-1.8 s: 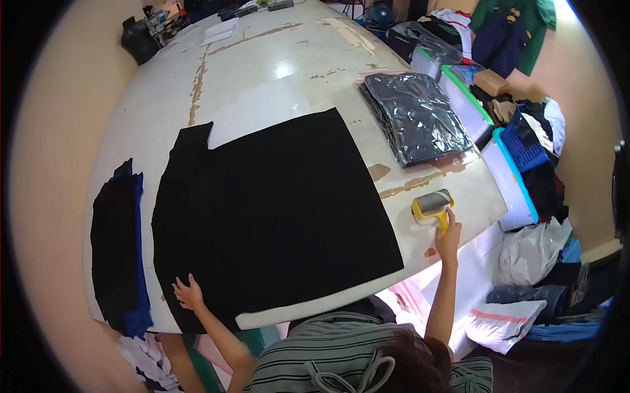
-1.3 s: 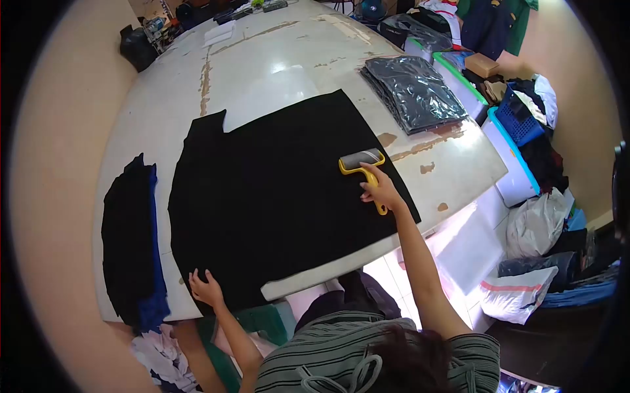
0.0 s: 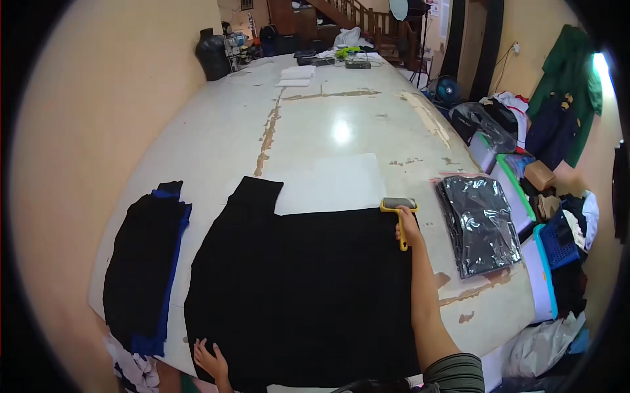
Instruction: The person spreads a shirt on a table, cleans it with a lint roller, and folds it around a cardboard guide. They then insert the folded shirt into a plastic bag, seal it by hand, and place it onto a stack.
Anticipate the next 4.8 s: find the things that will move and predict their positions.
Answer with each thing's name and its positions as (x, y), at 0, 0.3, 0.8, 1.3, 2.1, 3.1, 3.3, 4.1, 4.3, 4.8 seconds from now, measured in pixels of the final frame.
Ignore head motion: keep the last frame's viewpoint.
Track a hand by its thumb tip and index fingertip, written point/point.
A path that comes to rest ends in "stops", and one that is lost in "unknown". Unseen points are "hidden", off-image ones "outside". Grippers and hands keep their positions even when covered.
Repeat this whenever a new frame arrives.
yellow lint roller: (401, 213) (402, 241) outside outside (358, 235) outside (307, 350) (306, 291) (301, 363) (304, 382)
left hand: (214, 346)/(203, 341) (213, 346)/(203, 340) (195, 337)/(193, 335) (193, 336)/(187, 332) (190, 336)/(186, 335) (192, 337)/(186, 330) (192, 336)/(187, 332) (188, 333)/(187, 333) (189, 335)/(187, 334) (195, 349)/(192, 350)
right hand: (400, 210)/(396, 208) (403, 240)/(398, 238) outside/(392, 388) outside (360, 228)/(359, 232) (312, 392)/outside (314, 343)/(311, 346) (309, 282)/(309, 286) (309, 357)/(307, 360) (322, 376)/(324, 379)

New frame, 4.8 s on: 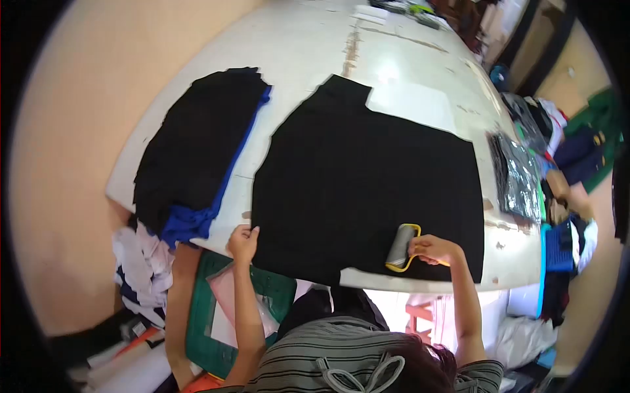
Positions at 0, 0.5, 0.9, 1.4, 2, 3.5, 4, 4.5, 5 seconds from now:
yellow lint roller: (408, 250) (275, 216) (447, 239) (402, 209) (364, 191) (461, 188) (350, 128) (348, 127) (477, 218)
left hand: (256, 228)/(249, 230) (241, 223)/(247, 227) (256, 210)/(253, 217) (254, 200)/(252, 210) (254, 201)/(251, 211) (259, 169)/(254, 176) stops
right hand: (412, 252)/(413, 257) (274, 219)/(279, 222) (446, 243)/(452, 247) (401, 212)/(403, 218) (363, 194)/(363, 200) (458, 192)/(465, 193) (351, 129)/(352, 132) (348, 125)/(349, 131) (479, 218)/(479, 221)

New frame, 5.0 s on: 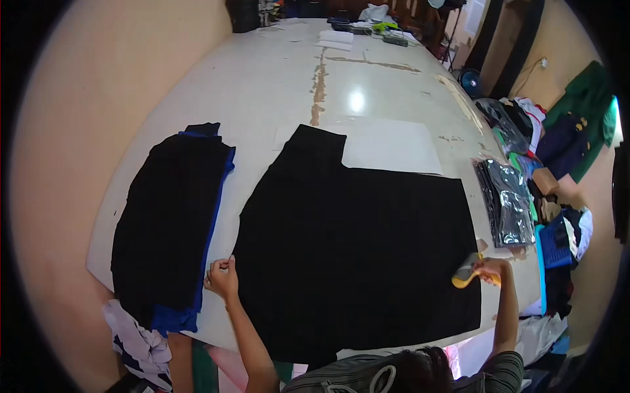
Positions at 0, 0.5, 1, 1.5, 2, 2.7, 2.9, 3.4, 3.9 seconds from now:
yellow lint roller: (472, 271) (372, 173) (467, 286) (455, 276) (344, 180) (470, 286) (394, 233) (317, 205) (480, 322)
right hand: (474, 271)/(474, 274) (368, 171)/(372, 174) (466, 286)/(467, 290) (453, 274)/(455, 279) (339, 177)/(343, 181) (470, 288)/(476, 289) (392, 231)/(397, 239) (314, 202)/(314, 209) (483, 321)/(483, 322)

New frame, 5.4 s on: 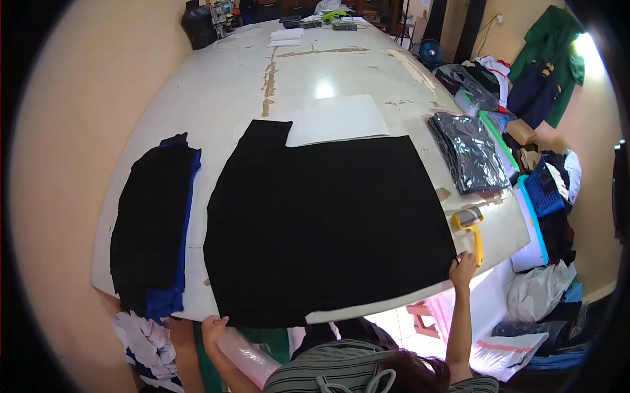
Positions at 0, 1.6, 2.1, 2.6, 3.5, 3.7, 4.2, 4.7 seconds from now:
black T-shirt: (323, 224) (313, 230) (309, 243) (320, 223) stops
white cardboard folding guide: (330, 120) (370, 51) (241, 146) (211, 239) (210, 233) (211, 233) (211, 234) (219, 229)
left hand: (225, 317)/(220, 324) (219, 302)/(219, 314) (214, 303)/(216, 314) (191, 274)/(193, 276) (189, 268)/(190, 270) (190, 268)/(190, 270) (189, 267)/(189, 270) (204, 319)/(210, 321)
right hand: (457, 259)/(461, 256) (420, 65)/(420, 68) (344, 200)/(342, 195) (289, 251)/(298, 243) (295, 251)/(303, 236) (295, 250)/(303, 235) (293, 251)/(303, 235) (418, 250)/(422, 244)

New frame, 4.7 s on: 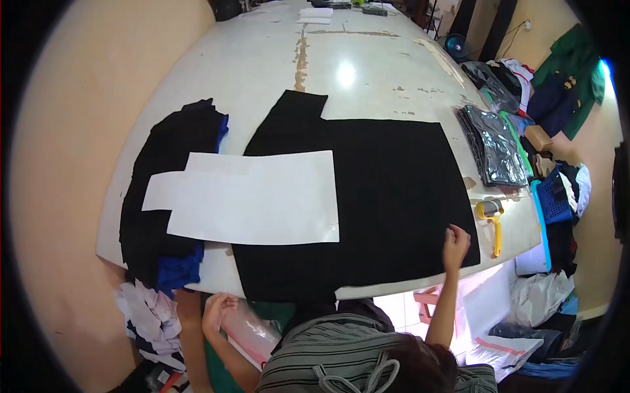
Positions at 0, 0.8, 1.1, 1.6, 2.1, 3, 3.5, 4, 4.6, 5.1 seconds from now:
black T-shirt: (349, 201) (349, 202) (352, 202) (350, 183) (351, 184) (353, 197) (356, 203) (350, 202) (347, 203) (353, 197)
left hand: (223, 292)/(229, 294) (270, 315)/(265, 315) (237, 279)/(237, 270) (297, 203)/(281, 188) (304, 184)/(281, 171) (266, 124)/(260, 123) (246, 167)/(245, 165) (256, 178)/(251, 187) (260, 158)/(259, 161) (261, 226)/(267, 218)
right hand: (449, 232)/(452, 227) (474, 254)/(482, 260) (487, 230)/(482, 228) (465, 201)/(464, 197) (464, 199)/(466, 194) (435, 129)/(435, 125) (458, 159)/(458, 152) (433, 165)/(432, 158) (299, 153)/(307, 154) (332, 216)/(321, 214)

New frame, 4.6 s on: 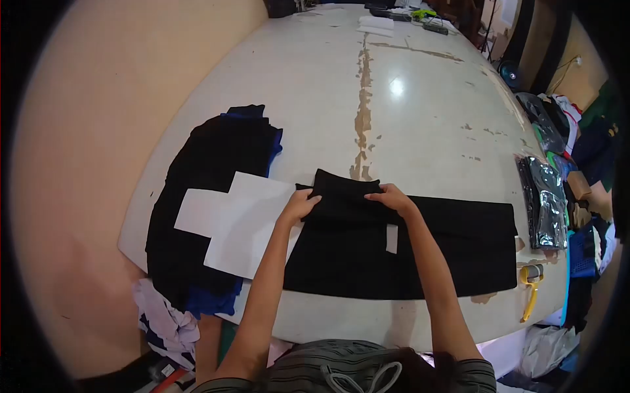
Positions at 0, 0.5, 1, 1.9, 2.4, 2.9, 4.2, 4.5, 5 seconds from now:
black T-shirt: (399, 248) (408, 246) (405, 247) (407, 251) (407, 251) (407, 251) (407, 251) (418, 246) (422, 250)
white cardboard folding guide: (251, 224) (251, 224) (251, 224) (260, 228) (176, 197) (411, 171) (428, 162) stops
left hand: (320, 197)/(317, 198) (313, 276)/(321, 268) (315, 230)/(309, 234) (262, 261)/(262, 254) (115, 251)/(118, 239) (371, 180)/(365, 175) (382, 262)/(380, 251) (419, 264)/(418, 257) (416, 238)/(417, 234)
right hand: (366, 199)/(372, 198) (391, 276)/(381, 273) (384, 239)/(394, 244) (432, 257)/(434, 243) (430, 256)/(433, 242) (432, 256)/(434, 243) (477, 260)/(477, 252) (512, 260)/(515, 253) (515, 238)/(516, 234)

